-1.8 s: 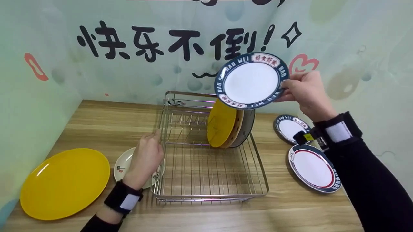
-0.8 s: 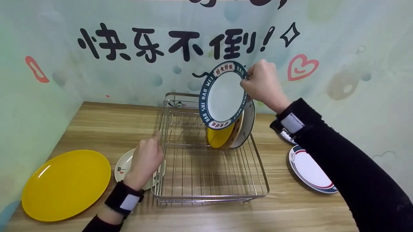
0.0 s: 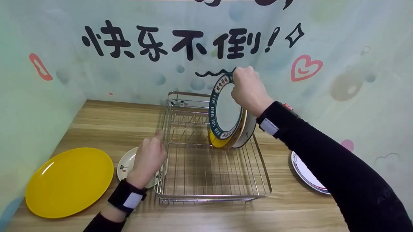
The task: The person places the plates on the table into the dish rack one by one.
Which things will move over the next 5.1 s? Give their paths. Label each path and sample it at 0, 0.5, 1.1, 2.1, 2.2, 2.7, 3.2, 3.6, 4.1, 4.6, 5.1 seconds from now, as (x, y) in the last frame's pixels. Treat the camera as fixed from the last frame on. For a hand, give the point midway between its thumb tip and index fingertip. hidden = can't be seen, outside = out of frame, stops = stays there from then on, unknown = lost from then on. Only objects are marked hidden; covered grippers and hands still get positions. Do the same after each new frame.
white plate with blue lettered rim: (226, 106) (227, 113) (223, 116) (218, 119) stops
right hand: (240, 82) (235, 85) (232, 90) (223, 94) (223, 95) (224, 96) (223, 96) (224, 93) (254, 112) (252, 147) (254, 145)

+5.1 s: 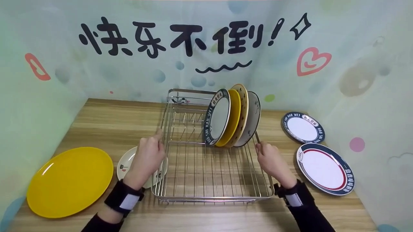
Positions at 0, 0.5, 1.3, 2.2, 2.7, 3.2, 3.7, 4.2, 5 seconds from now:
large yellow plate: (70, 182) (70, 182) (70, 182) (71, 183) (72, 178) (82, 166) (83, 164) stops
left hand: (161, 132) (160, 132) (148, 132) (71, 167) (95, 161) (109, 145) (85, 140) (54, 160) (50, 160)

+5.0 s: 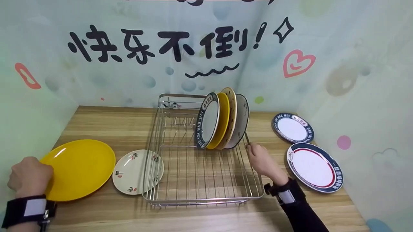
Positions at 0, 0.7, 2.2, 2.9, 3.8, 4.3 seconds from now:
large yellow plate: (75, 170) (68, 155) (111, 110) (148, 114) (166, 107) (171, 109)
left hand: (40, 168) (28, 146) (72, 111) (113, 110) (132, 104) (136, 105)

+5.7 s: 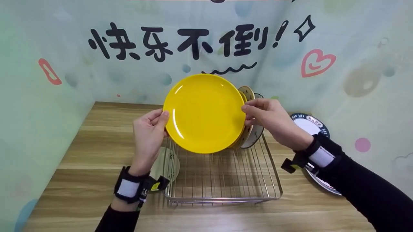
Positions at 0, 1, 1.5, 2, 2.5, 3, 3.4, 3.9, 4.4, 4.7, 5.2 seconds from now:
large yellow plate: (205, 113) (208, 117) (208, 117) (214, 108) (230, 107) (231, 104) (231, 101) (227, 102) (222, 111) (219, 113) (218, 114)
left hand: (168, 106) (172, 107) (172, 107) (173, 114) (169, 131) (167, 138) stops
right hand: (240, 103) (237, 105) (236, 106) (242, 94) (251, 84) (250, 80) (255, 74) (244, 72) (228, 82) (226, 84) (224, 87)

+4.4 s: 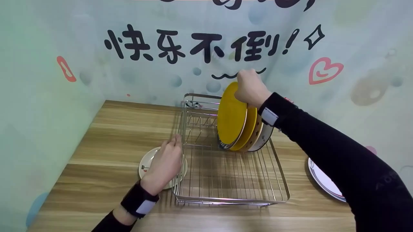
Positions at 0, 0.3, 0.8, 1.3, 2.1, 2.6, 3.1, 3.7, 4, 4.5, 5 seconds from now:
large yellow plate: (232, 113) (229, 116) (228, 117) (226, 119) stops
blue-rimmed plate with red ring: (327, 180) (327, 180) (327, 180) (327, 180) (327, 180) (327, 180) (327, 180) (327, 180) (327, 180) (337, 177) (334, 177)
right hand: (240, 86) (237, 88) (234, 91) (233, 92) (229, 98) (232, 98) (234, 88) (281, 108) (301, 140) (311, 158) (309, 161)

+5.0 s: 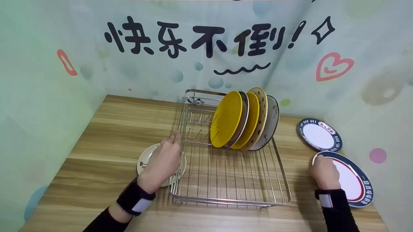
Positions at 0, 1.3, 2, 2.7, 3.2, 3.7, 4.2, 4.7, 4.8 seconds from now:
blue-rimmed plate with red ring: (342, 179) (300, 168) (300, 169) (300, 169) (300, 169) (300, 169) (300, 168) (299, 161) (299, 159)
right hand: (315, 162) (279, 163) (323, 158) (318, 163) (316, 165) (319, 165) (320, 165) (319, 160) (320, 158)

